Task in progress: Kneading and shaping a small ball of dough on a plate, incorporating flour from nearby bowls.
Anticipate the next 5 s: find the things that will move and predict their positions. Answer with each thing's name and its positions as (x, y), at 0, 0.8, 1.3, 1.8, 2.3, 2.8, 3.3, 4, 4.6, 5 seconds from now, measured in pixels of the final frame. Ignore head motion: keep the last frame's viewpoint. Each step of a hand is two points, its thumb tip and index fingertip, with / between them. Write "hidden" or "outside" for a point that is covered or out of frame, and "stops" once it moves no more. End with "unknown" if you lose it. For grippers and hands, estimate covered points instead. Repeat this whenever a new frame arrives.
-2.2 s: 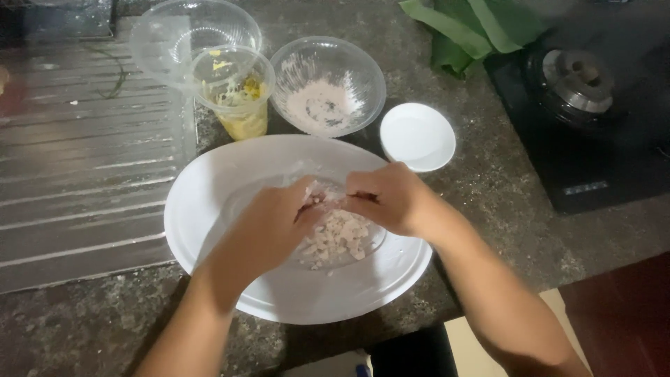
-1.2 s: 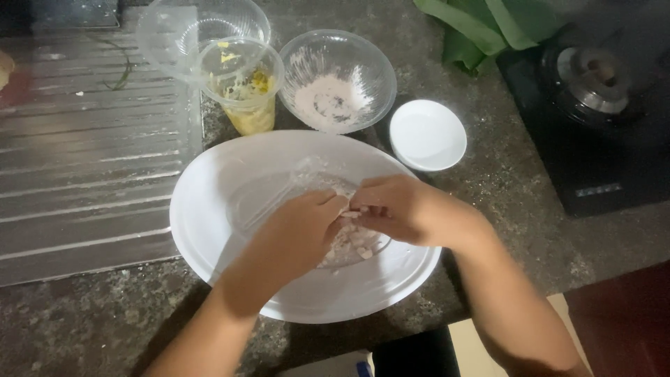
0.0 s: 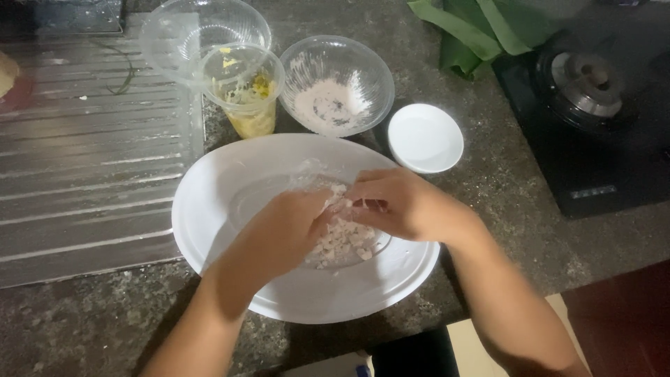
left hand: (329, 213)/(330, 207) (345, 215)/(342, 190) (334, 201)/(329, 189) (329, 203)/(324, 202) (324, 203)/(323, 203) (339, 218)/(340, 203) (336, 267)/(324, 207) (325, 223)/(330, 226) (330, 209)/(315, 223) (330, 209)/(331, 212)
right hand: (352, 211)/(345, 208) (351, 213)/(370, 224) (357, 201)/(374, 215) (356, 200)/(352, 200) (352, 202)/(342, 196) (353, 221)/(359, 216) (363, 247)/(369, 254) (363, 223)/(366, 229) (349, 200)/(349, 203) (352, 203)/(345, 201)

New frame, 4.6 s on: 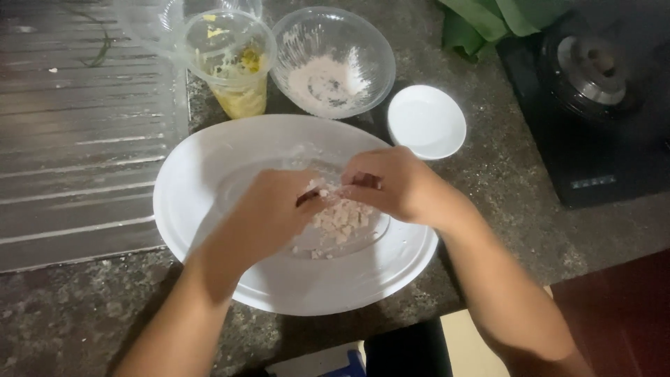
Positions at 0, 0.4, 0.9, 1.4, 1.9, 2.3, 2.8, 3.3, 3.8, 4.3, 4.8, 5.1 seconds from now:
left hand: (325, 196)/(308, 211) (325, 197)/(327, 200) (342, 195)/(336, 186) (325, 199)/(328, 199) (326, 200)/(315, 208) (332, 186)/(329, 180) (335, 220)/(335, 189) (329, 198)/(329, 194) (333, 193)/(333, 180) (330, 185)/(325, 170) (336, 187)/(331, 174) (329, 191)/(322, 174)
right hand: (346, 188)/(345, 191) (349, 191)/(341, 189) (352, 194)/(347, 194) (353, 231)/(341, 202) (356, 200)/(347, 198) (350, 183)/(332, 183) (358, 193)/(341, 191) (353, 196)/(347, 194) (348, 189)/(345, 195) (349, 190)/(344, 193) (350, 193)/(349, 195) (348, 190)/(345, 190)

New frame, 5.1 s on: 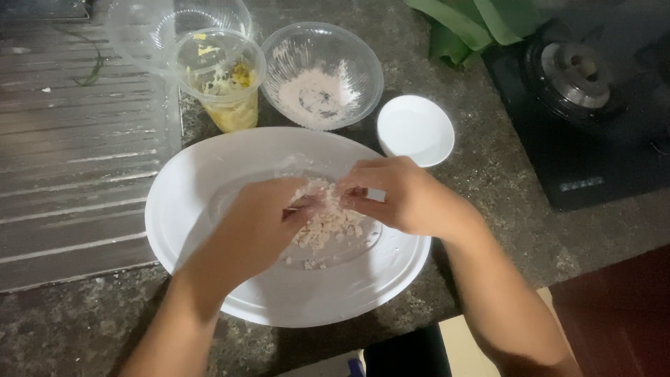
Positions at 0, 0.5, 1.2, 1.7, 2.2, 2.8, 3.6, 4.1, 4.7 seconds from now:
left hand: (321, 203)/(315, 186) (321, 210)/(316, 191) (310, 221)/(315, 209) (311, 208)/(316, 194) (322, 208)/(320, 187) (315, 206)/(315, 196) (296, 218)/(299, 213) (312, 203)/(292, 220) (332, 206)/(322, 199)
right hand: (340, 202)/(337, 202) (344, 210)/(341, 202) (353, 218)/(352, 214) (343, 205)/(341, 207) (344, 202)/(334, 203) (345, 199)/(345, 203) (334, 198)/(325, 193) (337, 206)/(325, 207) (330, 214)/(333, 211)

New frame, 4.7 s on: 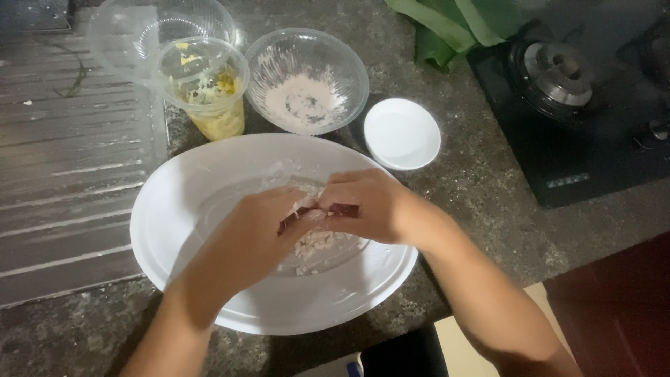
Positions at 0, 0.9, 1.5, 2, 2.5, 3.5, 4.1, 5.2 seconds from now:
clear plastic spoon: hidden hidden hidden hidden hidden (351, 259) (396, 310) (396, 310)
left hand: (321, 212)/(312, 205) (314, 213)/(307, 197) (306, 201)/(308, 222) (308, 210)/(302, 206) (294, 172)/(304, 166) (212, 297)/(222, 252) outside/(276, 311) (317, 313)/(324, 272)
right hand: (319, 220)/(323, 217) (329, 203)/(323, 200) (330, 199)/(319, 201) (330, 197)/(329, 199) (314, 242)/(306, 238) (433, 222)/(435, 207) outside unknown

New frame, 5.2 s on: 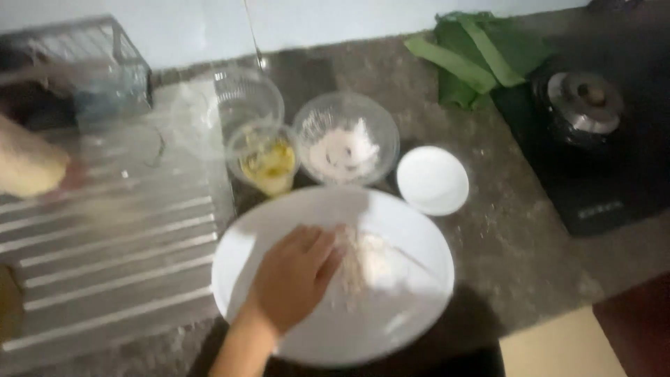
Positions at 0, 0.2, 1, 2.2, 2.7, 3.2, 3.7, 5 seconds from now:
clear plastic spoon: (403, 252) (403, 252) (368, 197) (392, 171) (355, 208) (348, 199) (351, 199) (311, 242)
left hand: (340, 249)/(342, 230) (323, 219)/(324, 208) (322, 227)/(320, 217) (324, 228)/(322, 204) (307, 206)/(308, 190) (305, 205)/(306, 192) (296, 196)/(299, 185) (283, 204)/(279, 197)

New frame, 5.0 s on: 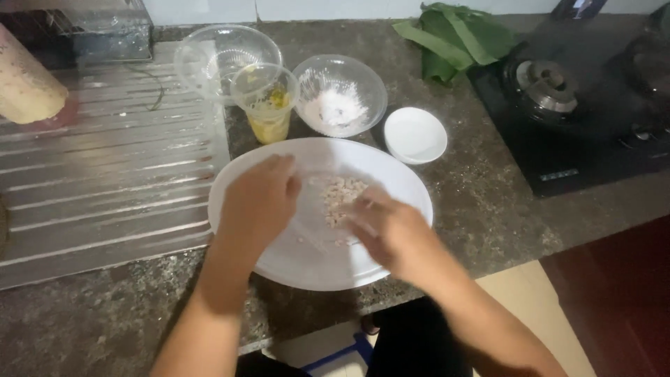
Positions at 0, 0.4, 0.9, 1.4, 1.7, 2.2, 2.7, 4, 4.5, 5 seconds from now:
clear plastic spoon: (327, 225) hidden hidden hidden hidden (258, 213) stops
left hand: (298, 181)/(294, 172) (270, 155)/(266, 165) (268, 151)/(262, 148) (272, 154)/(265, 153) (302, 190)/(300, 181) (344, 224)/(334, 189) (346, 208)/(351, 201) (345, 216)/(338, 183) (343, 211)/(341, 178) (347, 210)/(349, 200)
right hand: (342, 227)/(335, 214) (300, 235)/(290, 212) (264, 230)/(264, 222) (256, 228)/(257, 220) (343, 213)/(336, 192) (356, 228)/(363, 203) (355, 203)/(358, 205) (365, 217)/(346, 181) (362, 212)/(349, 186) (352, 210)/(350, 188)

